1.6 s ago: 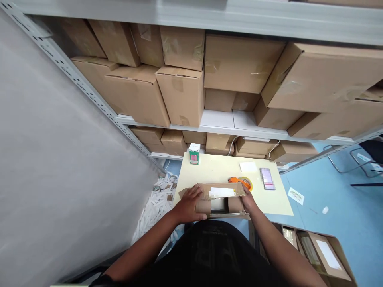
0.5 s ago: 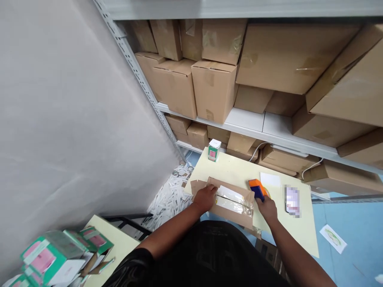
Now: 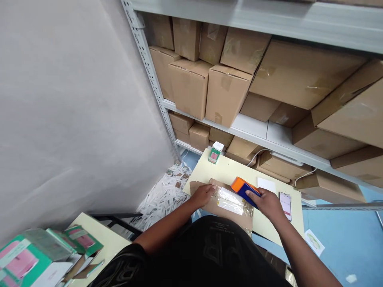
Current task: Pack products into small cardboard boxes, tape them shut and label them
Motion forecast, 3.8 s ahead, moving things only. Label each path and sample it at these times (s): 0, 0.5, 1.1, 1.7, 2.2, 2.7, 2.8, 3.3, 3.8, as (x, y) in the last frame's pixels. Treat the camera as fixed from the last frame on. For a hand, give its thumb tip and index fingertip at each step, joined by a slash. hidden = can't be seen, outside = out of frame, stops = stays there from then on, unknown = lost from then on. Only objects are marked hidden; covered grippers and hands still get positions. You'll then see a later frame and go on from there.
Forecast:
small brown cardboard box: (229, 204) (228, 202) (228, 202) (228, 202) (230, 200) (234, 198) stops
orange and blue tape dispenser: (247, 191) (224, 196) (224, 197) (237, 200) (234, 197) (252, 205) (262, 208) (285, 224) hidden
left hand: (215, 186)/(216, 193) (213, 181)/(215, 187) (212, 181)/(212, 188) (205, 186)/(204, 185) (216, 186)/(220, 176) stops
right hand: (248, 191)/(253, 199) (223, 192)/(230, 200) (224, 192)/(233, 201) (234, 195)/(243, 203) (232, 192)/(241, 198) (251, 200)/(262, 209) (259, 203)/(272, 213) (280, 215)/(292, 228) unknown

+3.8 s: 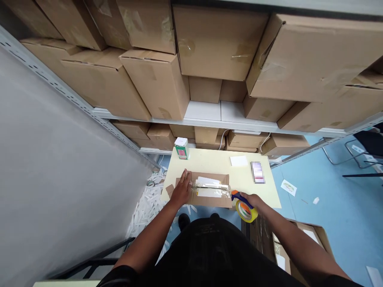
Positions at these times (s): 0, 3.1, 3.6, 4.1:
small brown cardboard box: (209, 190) (207, 192) (213, 200) (216, 216)
left hand: (191, 182)/(191, 172) (188, 201)/(190, 187) (191, 196)/(192, 188) (185, 228)/(186, 222)

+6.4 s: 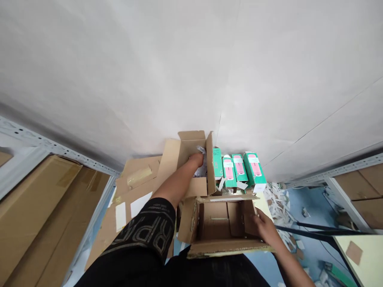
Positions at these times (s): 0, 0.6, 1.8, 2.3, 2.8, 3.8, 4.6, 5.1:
small brown cardboard box: (224, 226) (220, 229) hidden hidden outside outside outside outside
crumpled white paper wad: (201, 155) (206, 230) hidden hidden outside hidden hidden hidden
left hand: (206, 164)/(205, 161) (199, 235)/(207, 230) outside outside outside outside outside outside
right hand: (253, 215)/(248, 208) (250, 230)/(246, 225) unknown

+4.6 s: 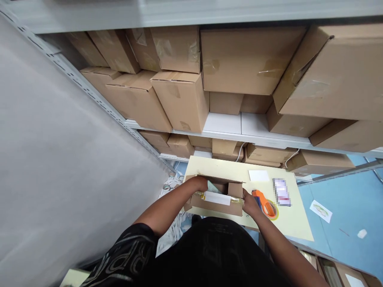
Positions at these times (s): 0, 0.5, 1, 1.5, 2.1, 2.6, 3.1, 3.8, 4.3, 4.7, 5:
small brown cardboard box: (217, 196) (217, 198) (219, 200) (219, 200) (225, 204) (194, 263) outside outside outside outside outside
green and white product carton: (214, 188) (213, 191) (218, 201) (220, 199) (222, 197) (193, 234) outside outside outside outside outside
crumpled white paper wad: hidden hidden hidden hidden (207, 207) outside hidden hidden hidden hidden hidden
left hand: (209, 190)/(209, 185) (206, 197)/(205, 189) (208, 204)/(213, 192) unknown
right hand: (237, 202)/(236, 189) (236, 202)/(235, 190) (239, 199)/(238, 190) (239, 199)/(237, 194) (246, 192)/(241, 190) (207, 225)/(205, 220) outside outside outside outside outside

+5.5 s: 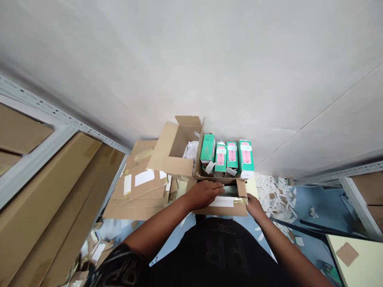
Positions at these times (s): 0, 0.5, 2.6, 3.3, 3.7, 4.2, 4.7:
small brown cardboard box: (221, 198) (218, 198) outside outside outside outside outside
green and white product carton: (229, 191) (219, 192) outside outside outside hidden hidden
left hand: (215, 195)/(227, 192) (198, 192)/(199, 186) outside outside outside outside outside
right hand: (242, 199)/(239, 197) (242, 199)/(239, 198) outside outside outside outside outside

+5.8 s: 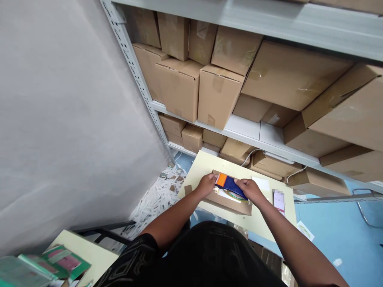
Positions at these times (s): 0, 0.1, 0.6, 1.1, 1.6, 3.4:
orange and blue tape dispenser: (231, 187) (233, 187) (242, 182) (232, 187) (229, 188) (259, 217)
left hand: (219, 175)/(220, 181) (220, 174)/(221, 179) (198, 162)/(199, 166) (200, 177)/(201, 180) (210, 176)/(213, 170) (217, 176)/(217, 169)
right hand: (234, 180)/(241, 191) (235, 178)/(243, 190) (244, 173)/(250, 185) (231, 178)/(239, 188) (231, 179)/(236, 188) (272, 211)/(266, 220)

